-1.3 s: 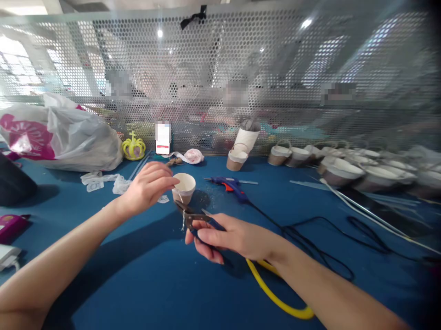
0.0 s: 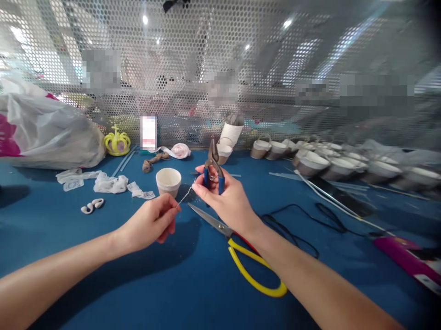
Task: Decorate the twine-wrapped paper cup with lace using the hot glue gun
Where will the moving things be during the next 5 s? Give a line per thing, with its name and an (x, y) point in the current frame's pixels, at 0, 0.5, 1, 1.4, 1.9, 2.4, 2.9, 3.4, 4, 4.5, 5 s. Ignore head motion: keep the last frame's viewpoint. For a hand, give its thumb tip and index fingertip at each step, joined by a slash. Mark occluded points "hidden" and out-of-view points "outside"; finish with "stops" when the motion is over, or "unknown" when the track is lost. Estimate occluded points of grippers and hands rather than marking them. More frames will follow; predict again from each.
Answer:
blue-handled pliers: (214, 170) (214, 172) (193, 184) (188, 188) (185, 191) (185, 196) (185, 196) (185, 190) (183, 191) stops
thin white wire piece: (183, 199) (184, 203) (170, 189) (143, 214) (136, 221) (128, 229) (129, 229) (133, 226) (141, 223) (147, 219) (141, 222)
left hand: (178, 209)/(177, 212) (182, 213)/(178, 214) (175, 187)/(167, 198) (171, 184)/(168, 195) (168, 185)/(164, 195) (169, 195)/(165, 202) (170, 192)/(167, 201) (167, 183)/(164, 193) (164, 181)/(162, 189) (166, 183)/(164, 192) (168, 181)/(165, 192)
right hand: (194, 183)/(197, 172) (191, 185)/(195, 176) (183, 201)/(184, 186) (183, 204)/(186, 183) (187, 206)/(184, 182) (186, 211)/(183, 190) (185, 206)/(183, 194) (182, 206)/(182, 193) (180, 203)/(182, 189) (180, 202)/(182, 194) (180, 202)/(179, 201)

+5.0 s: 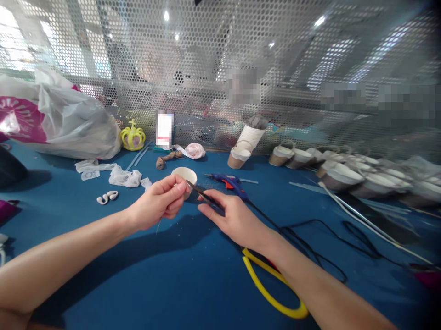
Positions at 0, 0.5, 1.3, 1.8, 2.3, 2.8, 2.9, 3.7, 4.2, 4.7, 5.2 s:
blue-handled pliers: (206, 197) (209, 194) (208, 196) (230, 176) (210, 156) (212, 164) stops
thin white wire piece: (159, 222) (166, 224) (163, 223) (160, 216) (162, 227) (161, 221) (164, 216) (172, 236) (205, 193) (199, 197) (201, 196)
left hand: (189, 183)/(184, 193) (184, 183)/(186, 194) (186, 185)/(186, 194) (185, 178)/(182, 188) (202, 205)/(194, 219) (200, 196)/(193, 209) (198, 191)/(192, 201) (208, 204)/(200, 209) (203, 197)/(201, 206) (203, 196)/(193, 207) (203, 199)/(190, 210)
right hand: (198, 205)/(196, 203) (201, 204)/(201, 191) (201, 207)/(201, 193) (218, 182)/(215, 170) (206, 163)/(204, 160) (207, 153)/(206, 152) (210, 156)/(211, 160) (210, 198)/(205, 195) (217, 179)/(217, 185) (207, 182)/(207, 190) (209, 182)/(208, 190)

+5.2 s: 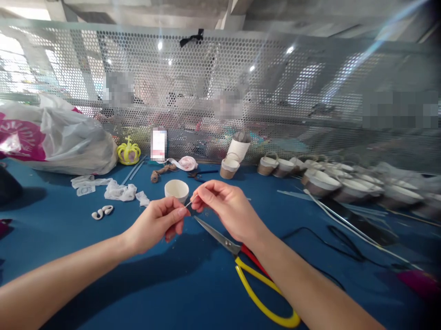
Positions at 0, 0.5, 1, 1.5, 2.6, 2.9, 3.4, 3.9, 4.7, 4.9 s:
thin white wire piece: (189, 204) (191, 200) (192, 204) (196, 199) (199, 197) (203, 186) (202, 187) (201, 191) (201, 196) (201, 201)
left hand: (190, 207)/(180, 219) (190, 210)/(187, 218) (192, 212)/(190, 219) (193, 216)/(190, 224) (193, 215)/(188, 227) (192, 220)/(182, 232) (189, 221)/(179, 231) (192, 224)/(190, 233) (191, 225)/(189, 235) (195, 232)/(193, 243)
right hand: (194, 191)/(195, 199) (192, 193)/(192, 200) (192, 192)/(193, 196) (191, 196)/(194, 205) (201, 186)/(203, 190) (189, 201)/(193, 204) (187, 204)/(190, 207) (191, 198)/(194, 201) (199, 187)/(202, 193) (200, 190)/(204, 195)

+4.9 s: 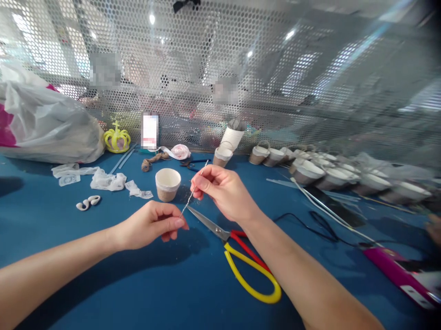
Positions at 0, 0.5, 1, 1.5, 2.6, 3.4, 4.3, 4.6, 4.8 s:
thin white wire piece: (194, 190) (194, 189) (196, 179) (194, 190) (220, 172) (219, 173) (221, 170) stops
brown twine bundle: (153, 160) (153, 160) (153, 160) (153, 160) (153, 159) (141, 148) (139, 166) stops
left hand: (186, 222)/(184, 233) (188, 222)/(185, 233) (185, 217)/(182, 228) (186, 219)/(182, 231) (154, 158)/(151, 155) (147, 151)/(144, 152) (146, 147)/(143, 146) (149, 143)/(145, 143) (152, 132)/(149, 133)
right hand: (192, 179)/(196, 184) (192, 178)/(195, 183) (176, 200)/(181, 201) (191, 177)/(195, 186) (229, 144)/(219, 160) (225, 149)/(216, 163) (228, 147)/(217, 162) stops

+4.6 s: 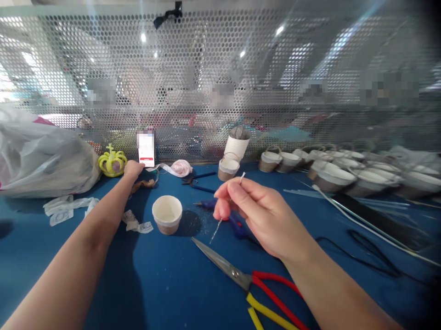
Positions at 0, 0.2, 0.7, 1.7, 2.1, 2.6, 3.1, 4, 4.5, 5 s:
thin white wire piece: (225, 212) (228, 211) (212, 216) (183, 225) (189, 226) (186, 227) (175, 235) (169, 231) stops
twine-wrapped paper cup: (167, 214) (167, 214) (165, 216) (176, 192) stops
blue hot glue gun: (234, 220) (234, 220) (234, 220) hidden hidden (224, 212) (243, 192) (254, 227) stops
short twine strand: hidden hidden hidden (167, 250) (153, 223) (150, 220) (144, 219) (149, 224) stops
left hand: (145, 164)/(141, 163) (145, 154)/(143, 154) (76, 128)/(68, 129) (185, 230)/(170, 229) (194, 235)/(187, 240) (186, 232)/(179, 239) (177, 240)/(170, 243) (171, 236)/(164, 241) stops
right hand: (228, 183)/(218, 199) (229, 179)/(218, 195) (175, 234)/(172, 216) (186, 220)/(171, 225) (202, 206)/(188, 200) (223, 218)/(224, 211) (233, 211)/(232, 213) (227, 244)/(228, 243) (229, 248)/(241, 267) (228, 248)/(239, 264)

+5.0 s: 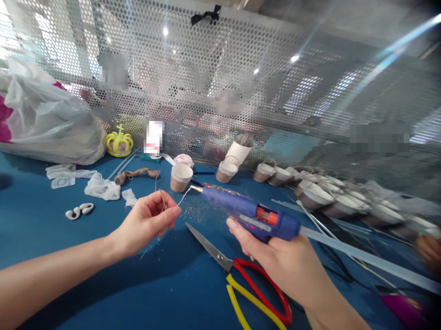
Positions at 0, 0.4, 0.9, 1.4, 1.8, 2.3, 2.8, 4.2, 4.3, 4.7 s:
blue hot glue gun: (252, 214) (251, 215) (250, 214) (246, 218) (248, 218) (247, 218) (247, 218) (257, 204) (254, 197) (227, 200)
short twine strand: (162, 195) (162, 196) (162, 196) (162, 195) (163, 195) (163, 195) (163, 195) (160, 194) (160, 194) (152, 188)
right hand: (230, 222)/(234, 239) (230, 224)/(238, 245) (230, 223)/(241, 247) (231, 230)/(225, 228) (231, 230)/(222, 222) (230, 229)/(226, 225) (231, 231)/(224, 225) (234, 214)/(238, 227) (234, 207)/(241, 222) (221, 197)/(227, 209)

